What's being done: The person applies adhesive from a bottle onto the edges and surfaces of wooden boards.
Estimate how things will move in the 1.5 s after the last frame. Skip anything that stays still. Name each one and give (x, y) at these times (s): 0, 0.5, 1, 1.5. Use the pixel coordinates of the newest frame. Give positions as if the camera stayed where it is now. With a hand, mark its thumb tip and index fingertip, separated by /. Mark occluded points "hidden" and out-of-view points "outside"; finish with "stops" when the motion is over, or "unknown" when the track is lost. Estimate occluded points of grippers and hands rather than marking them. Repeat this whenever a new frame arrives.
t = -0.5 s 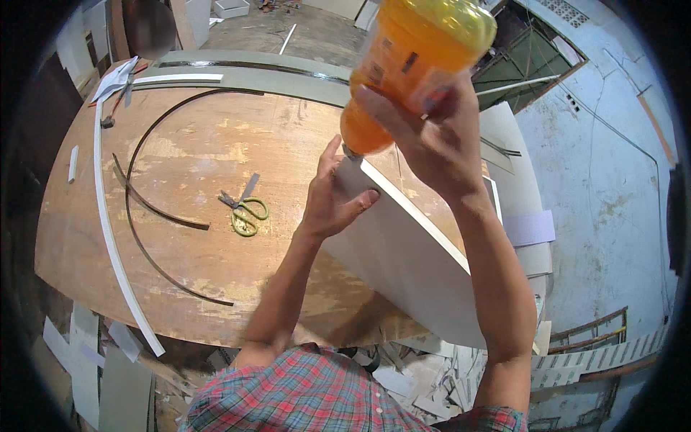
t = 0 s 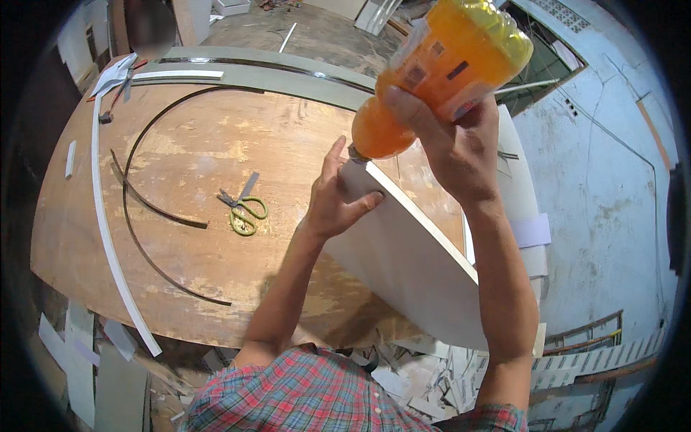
plastic bottle of orange adhesive: (441, 76) (527, 184) (569, 285) (538, 217)
white laminated wooden board: (416, 259) (421, 265) (426, 272) (416, 262)
left hand: (378, 196)/(340, 137) (375, 191)/(342, 138) (364, 190)/(335, 140) (376, 197)/(346, 141)
right hand: (393, 101)/(403, 72) (482, 215)/(501, 175) (549, 287)/(558, 276) (501, 227)/(511, 213)

